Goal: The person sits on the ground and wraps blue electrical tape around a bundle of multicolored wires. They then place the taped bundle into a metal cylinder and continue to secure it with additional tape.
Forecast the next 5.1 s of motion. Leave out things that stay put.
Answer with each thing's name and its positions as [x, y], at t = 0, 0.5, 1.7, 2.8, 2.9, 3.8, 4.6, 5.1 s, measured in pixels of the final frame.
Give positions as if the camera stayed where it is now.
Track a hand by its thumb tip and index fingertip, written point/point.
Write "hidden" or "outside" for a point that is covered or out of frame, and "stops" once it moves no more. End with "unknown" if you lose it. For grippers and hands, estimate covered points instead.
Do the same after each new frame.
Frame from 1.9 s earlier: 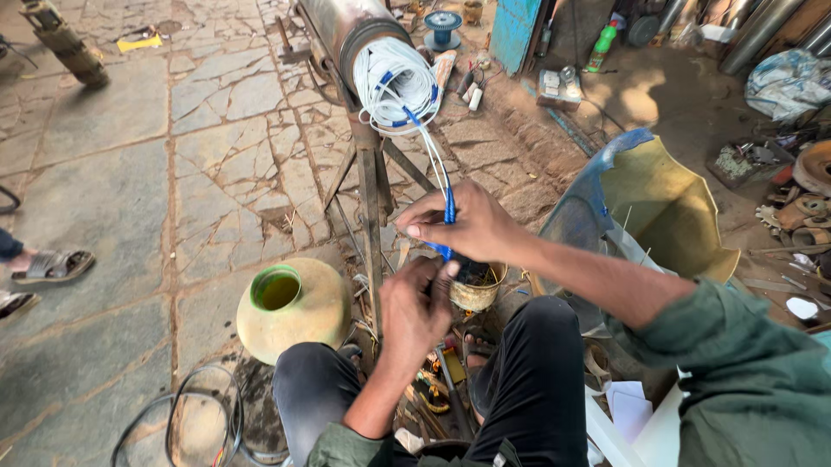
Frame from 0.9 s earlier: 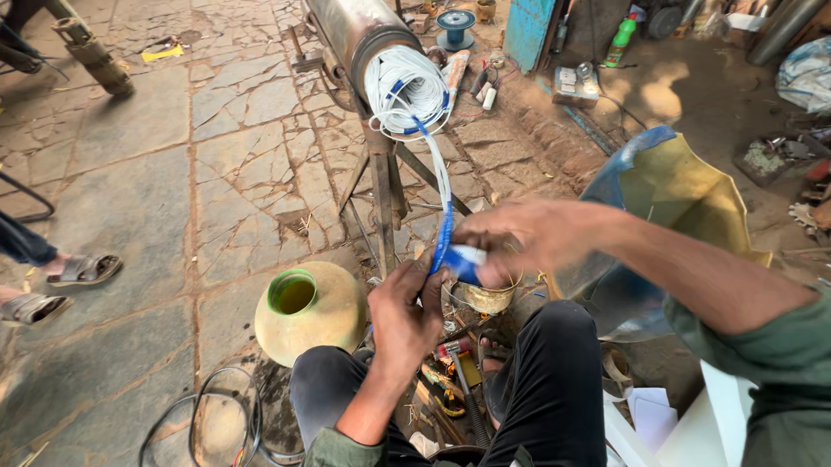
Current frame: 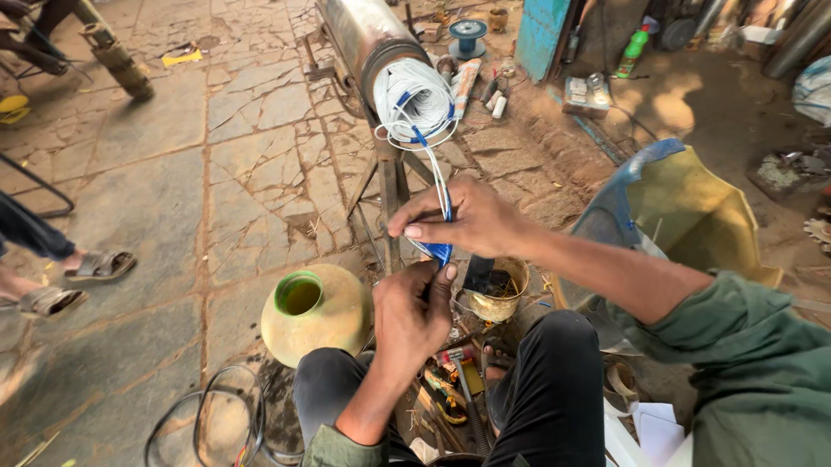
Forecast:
roll of blue electrical tape: [434, 246] [437, 263] [444, 257] [456, 234] [437, 240] [455, 206] [442, 196] [444, 217]
white wire bundle wrapped in blue tape: [448, 214] [442, 236] [440, 231] [435, 242] [447, 218] [433, 232] [439, 231] [434, 239]
left hand: [449, 270]/[440, 286] [437, 285]/[435, 285] [435, 272]/[435, 247] [433, 260]/[437, 233] [440, 256]/[446, 251] [429, 249]/[432, 229] [436, 248]/[438, 219] [436, 245]/[440, 244]
right hand: [408, 240]/[392, 230] [450, 288]/[432, 257] [468, 282]/[456, 253] [479, 255]/[455, 230] [452, 258]/[438, 227] [462, 235]/[435, 212] [400, 207]/[397, 187] [472, 226]/[450, 216]

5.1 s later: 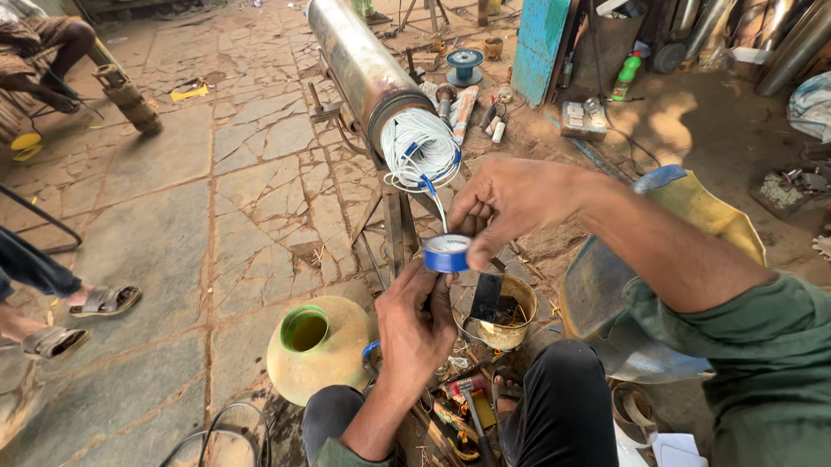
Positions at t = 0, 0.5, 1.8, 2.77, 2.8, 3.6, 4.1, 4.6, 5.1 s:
roll of blue electrical tape: [448, 253] [464, 256] [470, 315] [456, 332] [454, 332] [428, 371] [402, 395] [440, 356] [423, 359]
white wire bundle wrapped in blue tape: [439, 276] [436, 273] [488, 296] [473, 289] [473, 289] [490, 290] [490, 295] [499, 284] [498, 292]
left hand: [441, 281]/[445, 280] [436, 285]/[438, 255] [452, 341]/[438, 317] [411, 361]/[408, 358] [404, 364]/[399, 358] [416, 371]/[416, 356] [418, 390]/[412, 373] [423, 377]/[424, 368] [431, 370]/[443, 396]
right hand: [477, 264]/[455, 252] [487, 277]/[465, 239] [469, 328]/[466, 311] [464, 338]/[456, 330] [464, 335]/[455, 328] [435, 386]/[434, 376] [450, 378]/[435, 329] [445, 385]/[424, 348] [461, 397]/[431, 320]

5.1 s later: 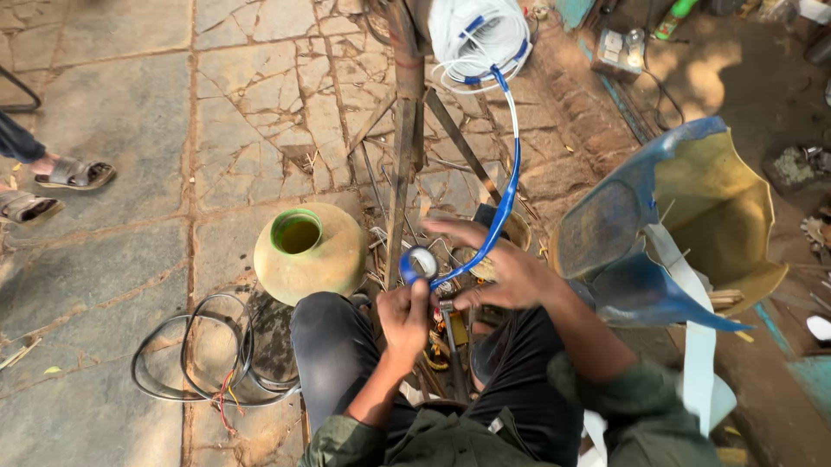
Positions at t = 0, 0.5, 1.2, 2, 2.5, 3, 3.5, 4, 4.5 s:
roll of blue electrical tape: [418, 266] [446, 297] [443, 294] [457, 293] [492, 264] [466, 260] [448, 247] [479, 287] [503, 272]
white wire bundle wrapped in blue tape: [504, 210] [510, 204] [499, 202] [501, 199] [514, 196] [497, 208] [500, 197] stops
left hand: [425, 277]/[432, 303] [441, 289]/[436, 259] [445, 284]/[429, 258] [447, 285]/[441, 258] [454, 272]/[458, 263] [454, 270]/[459, 286] [457, 262]/[458, 269] [475, 283]/[473, 250] [460, 286]/[473, 253]
right hand: [460, 305]/[440, 226] [465, 323]/[455, 287] [467, 315]/[452, 276] [467, 319]/[457, 278] [482, 297]/[462, 253] [479, 298]/[449, 255] [487, 291]/[473, 204] [494, 311]/[483, 281] [505, 301]/[491, 268]

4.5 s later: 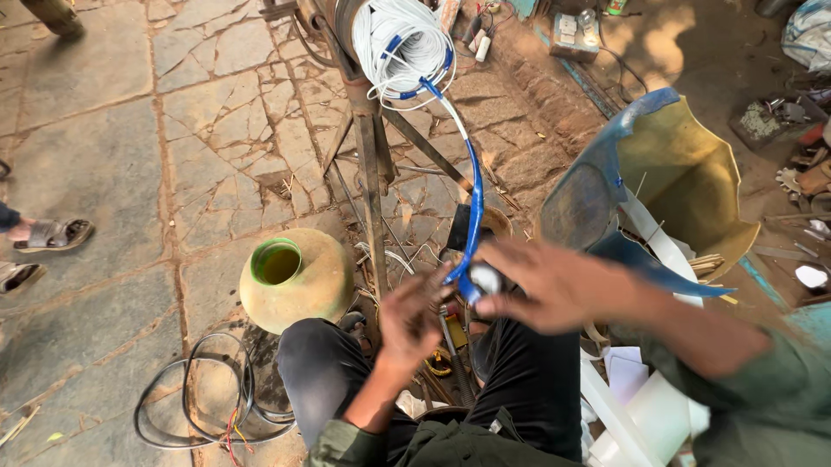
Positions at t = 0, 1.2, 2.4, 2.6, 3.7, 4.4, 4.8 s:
roll of blue electrical tape: [479, 283] [489, 257] [434, 243] [453, 239] [458, 240] [459, 231] [452, 218]
white wire bundle wrapped in blue tape: [476, 208] [476, 208] [472, 212] [467, 212] [470, 192] [470, 192] [470, 208]
left hand: [440, 302]/[449, 267] [445, 280]/[454, 258] [460, 260]/[457, 275] [452, 249]/[464, 275] [457, 250]/[457, 245] [460, 246]/[459, 244] [465, 242]/[455, 258]
right hand: [484, 312]/[467, 280] [481, 294]/[463, 259] [475, 278]/[476, 226] [484, 277]/[429, 237] [493, 266]/[481, 249] [485, 253]/[477, 217] [479, 260]/[432, 218]

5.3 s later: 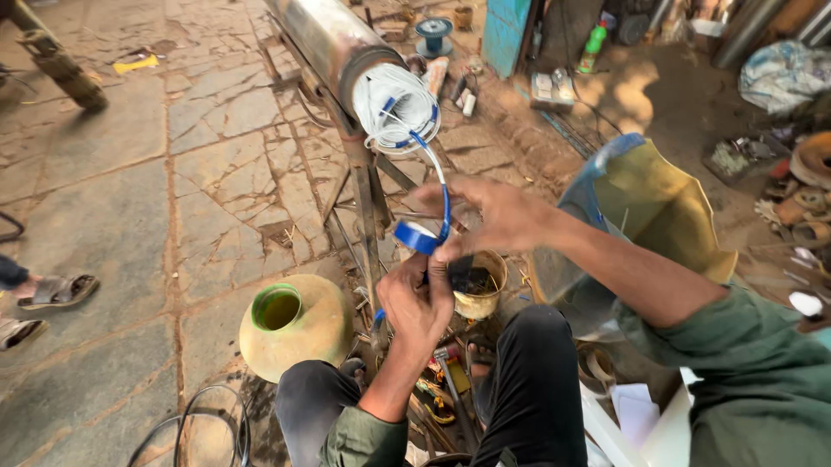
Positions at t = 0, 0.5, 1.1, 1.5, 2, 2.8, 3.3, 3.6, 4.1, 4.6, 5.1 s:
roll of blue electrical tape: [418, 236] [447, 251] [465, 233] [419, 241] [417, 235] [412, 224] [401, 234] [420, 226] [413, 214] [426, 212] [392, 202]
white wire bundle wrapped in blue tape: [445, 227] [435, 223] [438, 233] [434, 253] [434, 252] [414, 244] [419, 249] [417, 250] [415, 250] [417, 244] [415, 240]
left hand: [443, 247]/[444, 258] [430, 256]/[432, 252] [435, 259]/[437, 245] [440, 269]/[441, 275] [437, 272]/[439, 267] [412, 265]/[417, 248] [411, 286]/[417, 275] [399, 287]/[407, 269] [402, 283]/[411, 267] [397, 285]/[409, 254] [395, 281]/[408, 247]
right hand: [440, 253]/[415, 189] [479, 270]/[450, 235] [471, 259]/[456, 238] [398, 250]/[385, 239] [382, 230]/[369, 196] [424, 266]/[399, 225] [409, 254]/[393, 220] [436, 254]/[407, 227] [402, 236]/[384, 209] [388, 210]/[387, 189] [389, 212]/[397, 196]

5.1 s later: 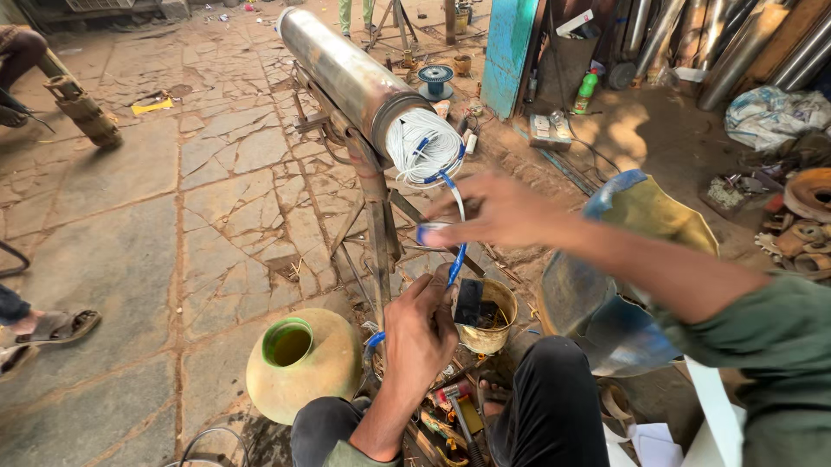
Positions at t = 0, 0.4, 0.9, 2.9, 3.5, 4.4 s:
roll of blue electrical tape: [434, 235] [466, 234] [462, 243] [496, 283] [491, 223] hidden
white wire bundle wrapped in blue tape: [454, 271] [450, 269] [453, 271] hidden [475, 225] [518, 214]
left hand: [435, 311]/[448, 277] [434, 301]/[445, 282] [438, 308]/[450, 269] [414, 363]/[402, 347] [441, 270]/[446, 249] [516, 232]/[511, 204]
right hand: [433, 244]/[437, 229] [482, 262]/[443, 235] [489, 264]/[461, 236] [453, 272]/[452, 263] [486, 221]/[495, 213] [473, 120]/[442, 120]

